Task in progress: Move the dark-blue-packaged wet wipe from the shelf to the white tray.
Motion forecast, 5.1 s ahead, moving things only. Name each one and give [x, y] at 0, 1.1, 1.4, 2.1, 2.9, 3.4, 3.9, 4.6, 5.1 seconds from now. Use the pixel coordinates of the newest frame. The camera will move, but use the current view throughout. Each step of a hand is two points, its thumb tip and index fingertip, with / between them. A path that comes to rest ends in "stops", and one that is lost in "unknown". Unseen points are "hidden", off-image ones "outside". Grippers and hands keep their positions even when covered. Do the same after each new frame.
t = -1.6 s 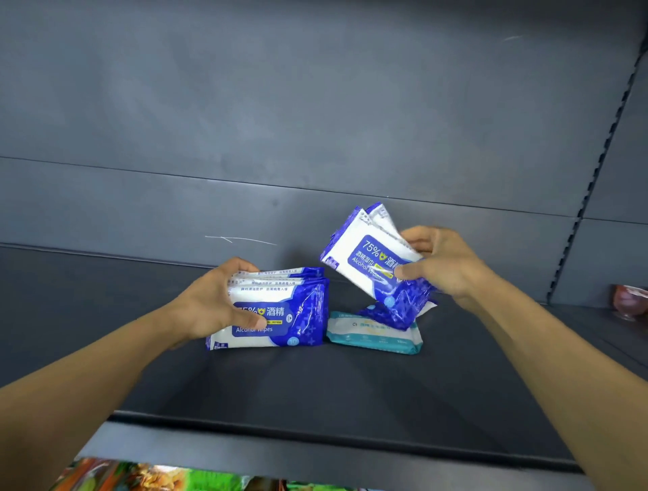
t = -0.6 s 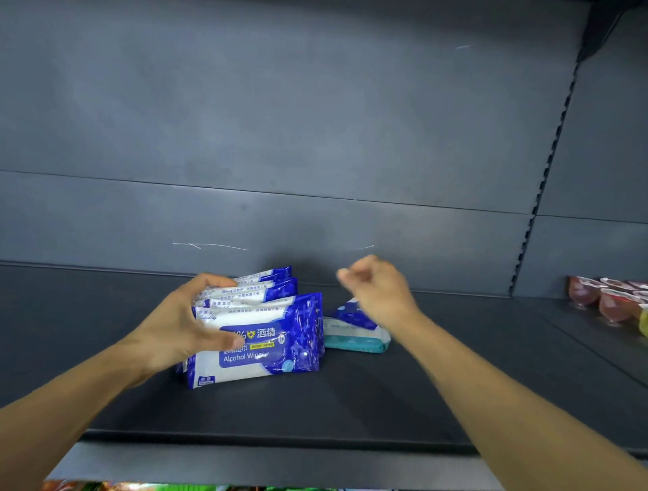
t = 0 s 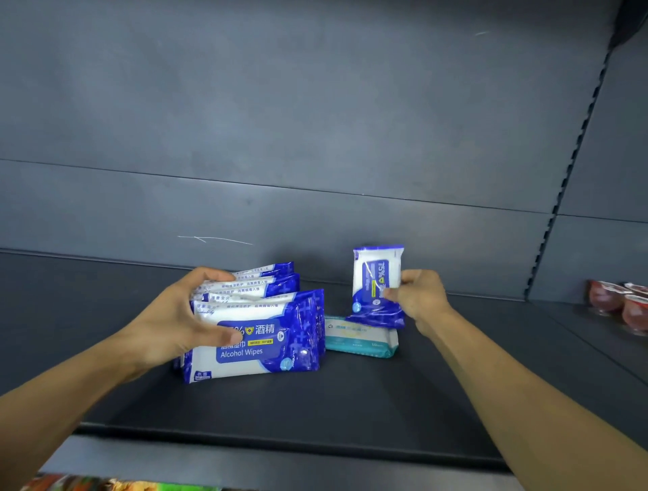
stack of dark-blue alcohol wipe packs: [246, 289] [235, 287] [240, 284] [243, 288] [222, 302] [190, 326] [8, 452] outside outside
bunch of dark-blue alcohol wipe packs: [255, 339] [217, 338] [224, 337] [229, 348] [208, 366] [212, 358] [86, 490] outside outside
dark-blue alcohol wipe pack: [377, 285] [195, 360] [200, 345] [229, 358] [225, 423] outside hidden hidden outside
left hand: [247, 351]/[240, 285] [214, 278]/[236, 282] [208, 292]/[231, 286] [232, 296]/[229, 276] [207, 319]/[211, 296] [190, 343]/[180, 307] [0, 467]/outside outside outside
right hand: [380, 294]/[384, 285] [270, 351]/[289, 281] [279, 341]/[294, 286] [288, 352]/[296, 316] [276, 379]/[283, 335] [268, 386]/[276, 343] outside outside outside

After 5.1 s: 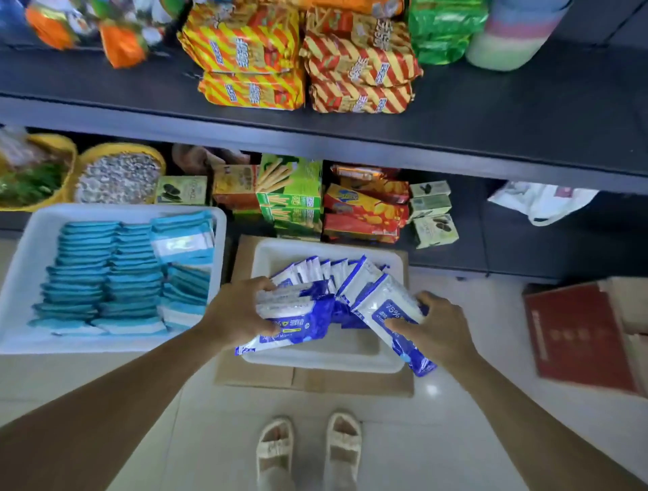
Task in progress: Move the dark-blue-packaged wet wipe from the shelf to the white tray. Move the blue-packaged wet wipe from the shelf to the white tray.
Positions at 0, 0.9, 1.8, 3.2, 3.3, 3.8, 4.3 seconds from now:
bunch of dark-blue alcohol wipe packs: [361, 283] [333, 320] [343, 324] hidden hidden hidden hidden
dark-blue alcohol wipe pack: [395, 322] [364, 336] [345, 344] hidden hidden hidden hidden
left hand: [281, 332]/[277, 292] [282, 294]/[308, 292] [283, 301]/[306, 287] unknown
right hand: [382, 321]/[406, 314] [357, 340]/[367, 321] [361, 358]/[361, 329] unknown

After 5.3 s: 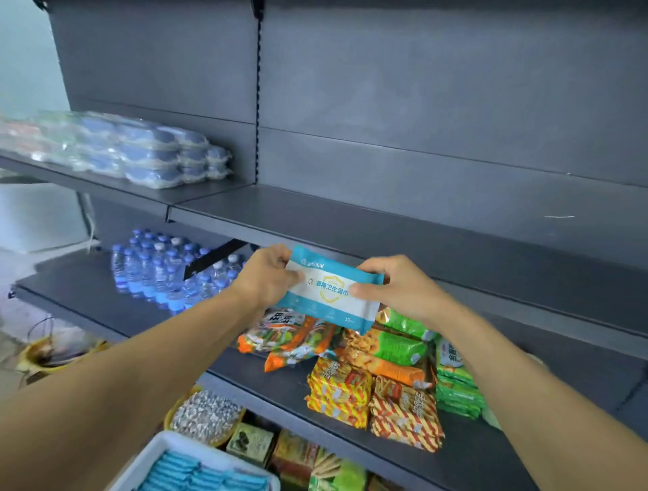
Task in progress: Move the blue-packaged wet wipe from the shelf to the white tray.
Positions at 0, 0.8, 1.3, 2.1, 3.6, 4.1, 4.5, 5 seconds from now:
light-blue wet wipe pack: [329, 290] [220, 472] outside outside outside outside outside outside
left hand: [297, 277]/[300, 270] [127, 473]/[135, 461] outside/[181, 480] outside/[245, 460] outside outside outside/[214, 470] [192, 490]/[205, 466]
right hand: [346, 288]/[348, 286] [230, 468]/[238, 472] outside outside outside outside outside outside

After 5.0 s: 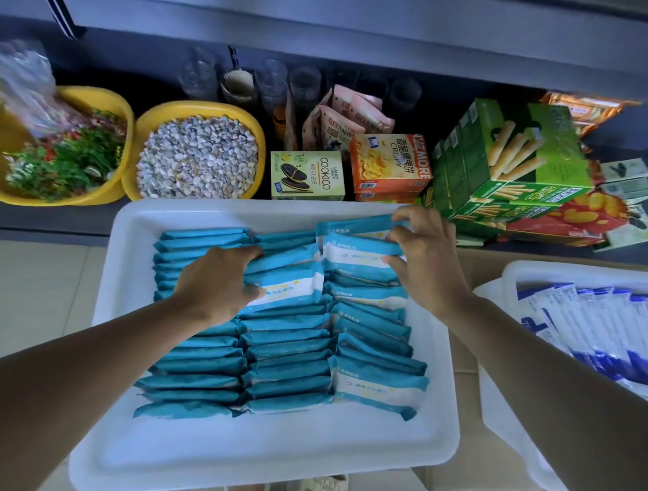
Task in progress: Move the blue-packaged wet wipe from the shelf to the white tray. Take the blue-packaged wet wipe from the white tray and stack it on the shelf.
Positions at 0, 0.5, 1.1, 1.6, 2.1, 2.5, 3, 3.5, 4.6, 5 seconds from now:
light-blue wet wipe pack: [283, 286] [285, 285] [277, 290] [65, 230] hidden hidden hidden hidden hidden hidden
bunch of light-blue wet wipe packs: [361, 250] [359, 253] [362, 272] hidden hidden hidden hidden hidden hidden hidden
left hand: [266, 281]/[262, 239] [279, 279]/[269, 236] [275, 287]/[264, 248] [84, 177]/outside unknown
right hand: [389, 270]/[396, 246] [377, 270]/[397, 229] [367, 261]/[379, 234] [573, 1]/outside unknown

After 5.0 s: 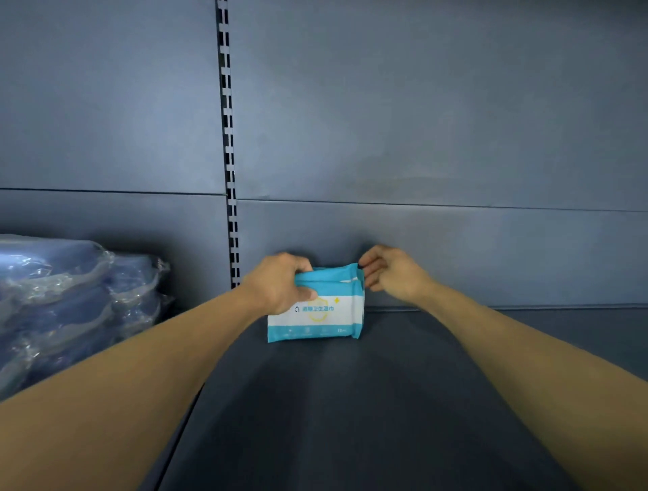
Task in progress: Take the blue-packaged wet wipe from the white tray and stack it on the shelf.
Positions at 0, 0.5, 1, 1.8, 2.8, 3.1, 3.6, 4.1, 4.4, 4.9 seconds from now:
light-blue wet wipe pack: [315, 308] [329, 313] [321, 303] [321, 302] [323, 305] [323, 305] [323, 305] hidden hidden hidden
bunch of light-blue wet wipe packs: [358, 280] [329, 274] [321, 270] [322, 270] [320, 274] [320, 274] [320, 274] hidden hidden hidden
left hand: [314, 291]/[310, 284] [318, 318]/[306, 269] [287, 316]/[275, 285] [282, 321]/[278, 286] [303, 419]/[284, 375] outside unknown
right hand: [379, 275]/[360, 268] [352, 320]/[352, 277] [343, 318]/[356, 270] [357, 306]/[363, 291] [423, 402]/[419, 336] outside unknown

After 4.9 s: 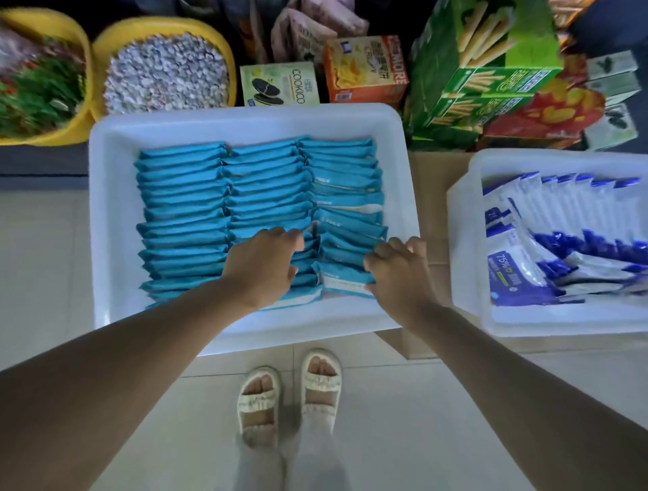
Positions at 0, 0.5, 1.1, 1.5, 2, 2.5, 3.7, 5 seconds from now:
bunch of light-blue wet wipe packs: [347, 278] [377, 245] [346, 273] [352, 263] [418, 218] [419, 218] [464, 137] hidden
bunch of light-blue wet wipe packs: [347, 241] [347, 241] [347, 241] [347, 241] [367, 265] [364, 261] [361, 196] hidden
left hand: [296, 260]/[300, 239] [312, 247]/[321, 212] [300, 240]/[331, 226] [296, 222]/[321, 215] [343, 255]/[349, 240] [335, 269]/[339, 260] [343, 186]/[344, 141] unknown
right hand: [387, 304]/[383, 286] [399, 231]/[397, 221] [377, 315]/[380, 281] [369, 257]/[375, 241] [429, 214]/[440, 214] [427, 213]/[437, 215] [486, 129]/[493, 129] unknown

